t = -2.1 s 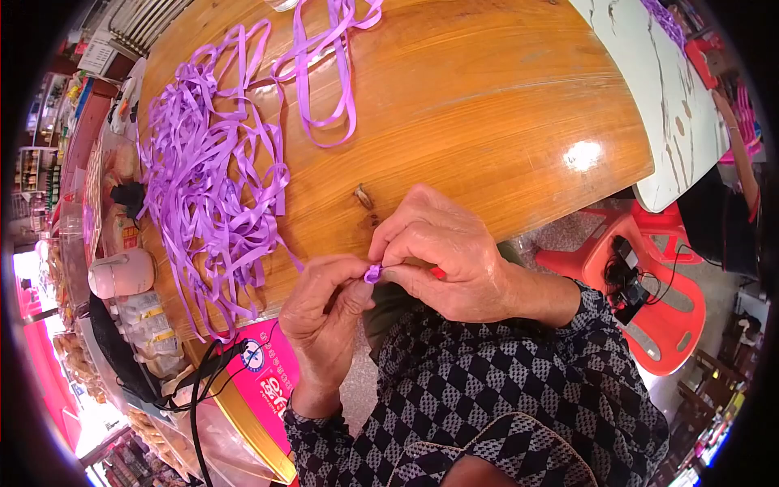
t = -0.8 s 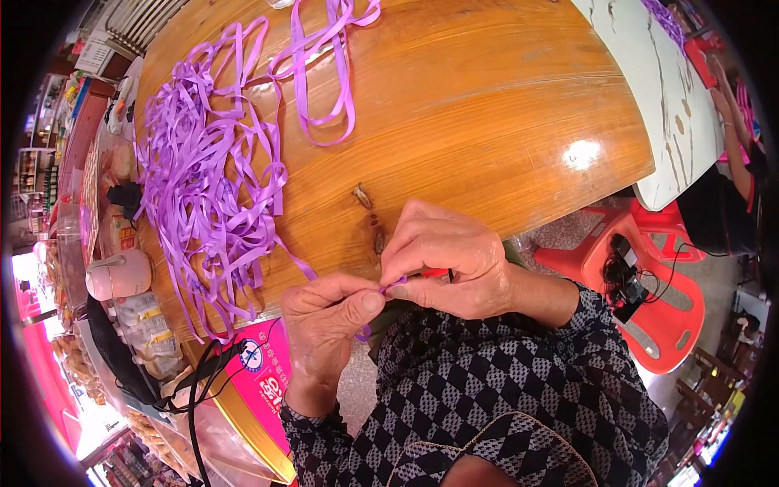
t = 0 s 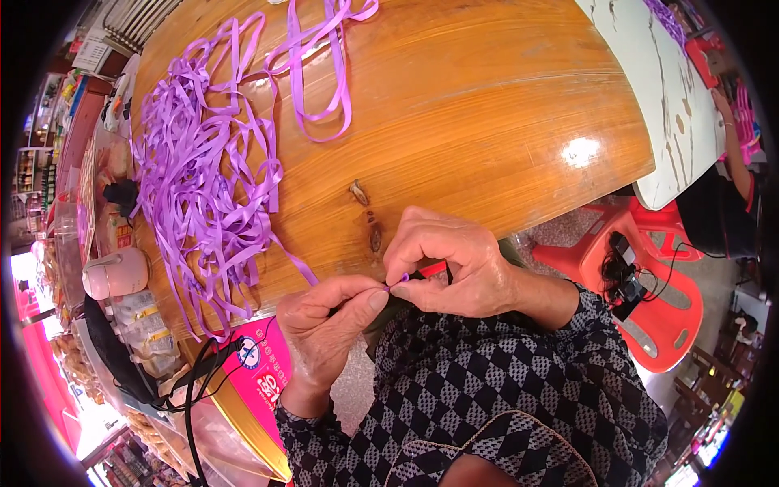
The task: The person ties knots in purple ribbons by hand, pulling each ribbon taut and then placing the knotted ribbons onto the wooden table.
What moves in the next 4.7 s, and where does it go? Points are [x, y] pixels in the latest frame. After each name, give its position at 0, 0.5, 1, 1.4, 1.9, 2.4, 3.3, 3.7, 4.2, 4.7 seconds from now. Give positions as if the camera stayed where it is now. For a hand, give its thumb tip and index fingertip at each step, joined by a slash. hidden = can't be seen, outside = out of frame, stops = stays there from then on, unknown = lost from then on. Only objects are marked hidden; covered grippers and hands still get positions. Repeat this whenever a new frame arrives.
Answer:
purple ribbon: [394, 284] [391, 288] [396, 310] [386, 288] [318, 322] [464, 150] [297, 212] [363, 151] [323, 240] [360, 220]
left hand: [378, 291]/[378, 287] [377, 295]/[374, 290] [382, 314]/[370, 310] [371, 303]/[359, 300] [240, 310]/[241, 282] [214, 203]/[207, 177] [349, 226]/[329, 148] [170, 215]/[173, 222] [447, 239]/[439, 210] [344, 233]/[365, 221]
right hand: [398, 291]/[400, 280] [390, 300]/[395, 281] [421, 313]/[427, 305] [409, 299]/[390, 271] [368, 337]/[349, 330] [667, 81]/[657, 97] [335, 195]/[340, 200] [498, 138]/[494, 138] [429, 251]/[430, 238] [432, 239]/[434, 233]

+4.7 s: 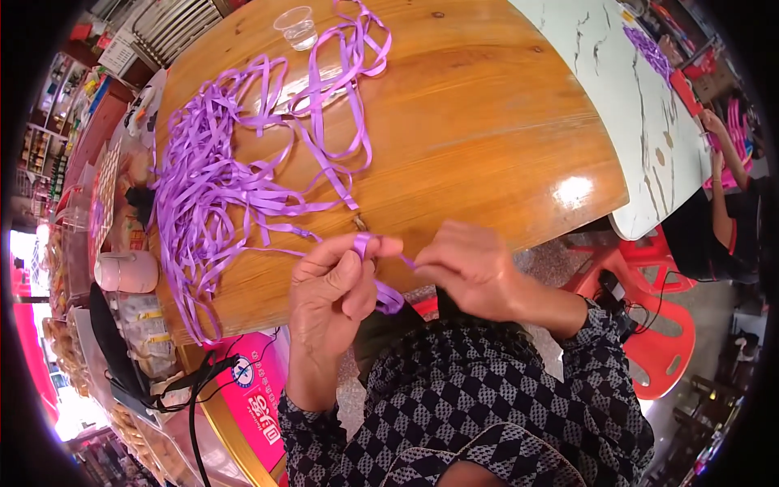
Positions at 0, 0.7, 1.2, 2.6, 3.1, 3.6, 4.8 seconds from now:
purple ribbon: [363, 246] [391, 288] [366, 285] [382, 291] [374, 286] [384, 286] [399, 288]
left hand: [349, 253]/[366, 245] [394, 290]/[384, 270] [365, 286]/[364, 281] [345, 279]/[336, 265] [312, 290]/[291, 268] [383, 293]/[379, 279] [389, 296]/[389, 287]
right hand: [421, 266]/[422, 260] [404, 275]/[403, 273] [392, 300]/[393, 293] [406, 300]/[415, 293] [402, 285]/[416, 283] [404, 279]/[411, 279] [401, 298]/[397, 278]

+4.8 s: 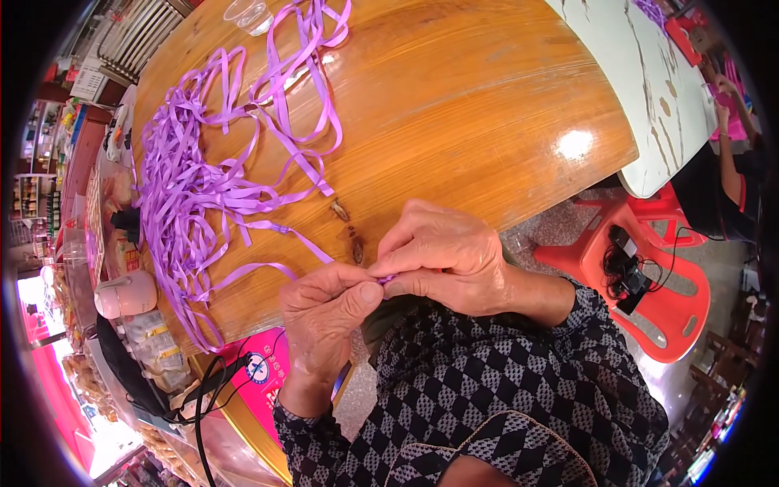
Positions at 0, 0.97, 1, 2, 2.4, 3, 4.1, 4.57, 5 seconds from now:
purple ribbon: [386, 279] [370, 274] [370, 274] [382, 284] [378, 286] [380, 289] [381, 282] [379, 287] [384, 290]
left hand: [375, 290]/[375, 278] [366, 281]/[365, 274] [365, 280]/[364, 275] [369, 285]/[376, 285] [360, 280]/[372, 282] [367, 284]/[362, 276] stops
right hand: [389, 289]/[380, 269] [390, 291]/[373, 261] [390, 293]/[371, 259] [388, 291]/[371, 262] [389, 286]/[383, 271] [389, 281]/[383, 275] [390, 287]/[390, 280] [389, 276]/[385, 274] [392, 280]/[395, 278]

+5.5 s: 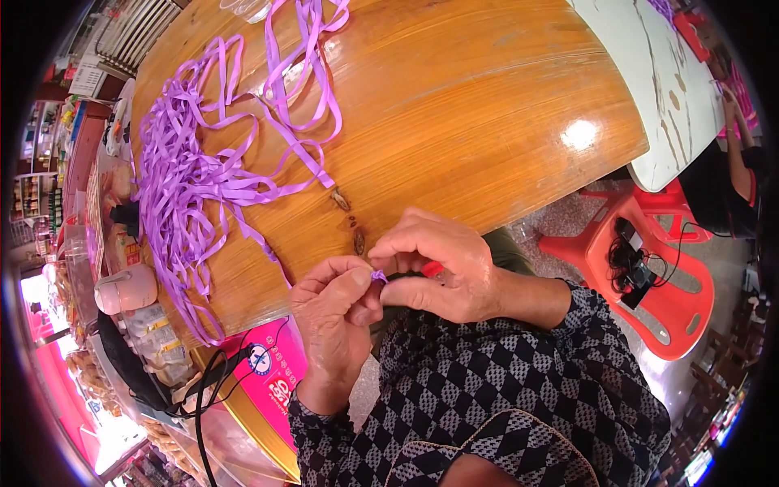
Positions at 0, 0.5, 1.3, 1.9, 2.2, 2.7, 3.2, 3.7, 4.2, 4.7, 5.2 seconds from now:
purple ribbon: [379, 276] [380, 285] [384, 281] [385, 277] [389, 281] [389, 281] [406, 322] [377, 213] [334, 277] [380, 195] [400, 282]
left hand: [361, 270]/[363, 268] [368, 287]/[368, 277] [370, 287]/[368, 281] [378, 282]/[376, 277] [383, 289]/[379, 284] [378, 289]/[375, 288] [390, 318]/[395, 316] [290, 265]/[292, 251] [295, 307]/[309, 289] [377, 285]/[367, 249] [330, 317]/[326, 272]
right hand: [388, 286]/[385, 260] [396, 279]/[393, 275] [395, 297]/[387, 270] [400, 271]/[393, 266] [395, 269]/[400, 270] [396, 285]/[387, 268] [419, 304]/[421, 307] [565, 116]/[558, 109] [363, 295]/[339, 262] [389, 283]/[384, 269] [476, 256]/[489, 232]

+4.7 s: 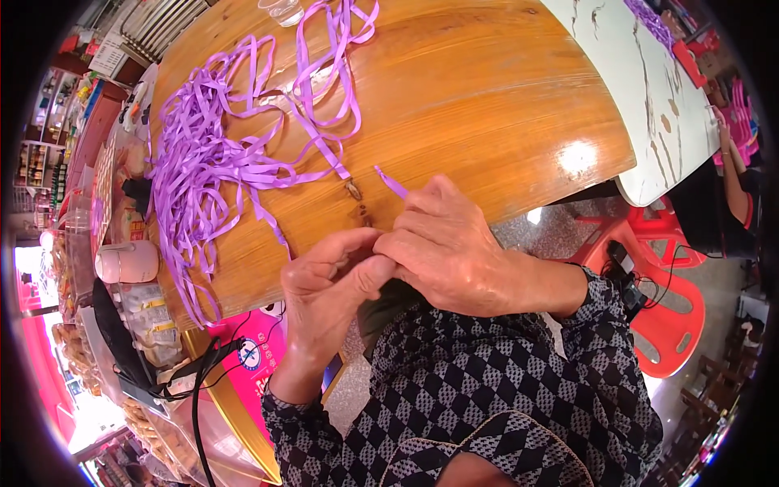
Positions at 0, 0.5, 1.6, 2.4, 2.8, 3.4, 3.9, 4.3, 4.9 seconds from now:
purple ribbon: [392, 184] [405, 259] [395, 223] [430, 239] [396, 248] [356, 232] [399, 235] [425, 223] [441, 232]
small bunch of purple ribbon loops: [330, 61] [330, 61] [330, 61] [330, 61] [330, 61] [360, 28] [645, 28] [682, 75] [682, 75]
left hand: [383, 262]/[375, 232] [337, 288]/[336, 250] [203, 298]/[218, 304] [177, 253]/[186, 257] [417, 241]/[409, 213] [365, 199]/[381, 216] [388, 190]/[397, 197] [413, 186]/[415, 178] [383, 239]/[359, 191]
right hand: [392, 266]/[391, 249] [474, 238]/[486, 217] [662, 122]/[657, 121] [628, 127]/[617, 110] [372, 212]/[357, 189] [424, 17]/[420, 10] outside [506, 100]/[494, 95] [470, 191]/[455, 184]

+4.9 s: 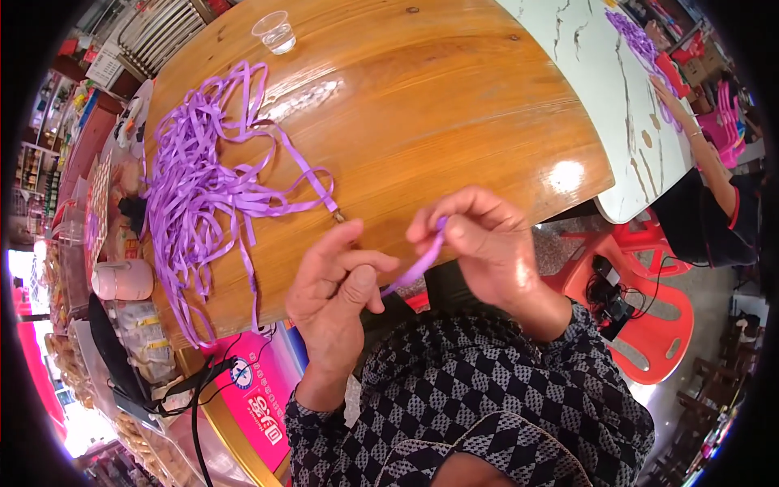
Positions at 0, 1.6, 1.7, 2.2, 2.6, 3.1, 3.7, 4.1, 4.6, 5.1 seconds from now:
purple ribbon: [422, 262] [390, 280] [391, 283] [392, 283] [396, 286] [390, 290] [390, 288] [394, 292] [391, 295] [394, 286]
left hand: [370, 269]/[347, 223] [382, 295]/[377, 276] [386, 294]/[380, 277] [389, 292]/[381, 278] [391, 291]/[384, 279] [386, 292]/[379, 280] [385, 286]/[380, 280] [386, 289]/[380, 287] [383, 293]/[378, 292] [390, 280]/[387, 284]
right hand: [449, 224]/[436, 217] [405, 280]/[397, 268] [405, 280]/[398, 270] [403, 284]/[398, 271] [401, 286]/[402, 277] [398, 291]/[399, 280] [397, 289]/[401, 279] [397, 295]/[404, 284] [394, 297]/[400, 286] [396, 289]/[405, 281]

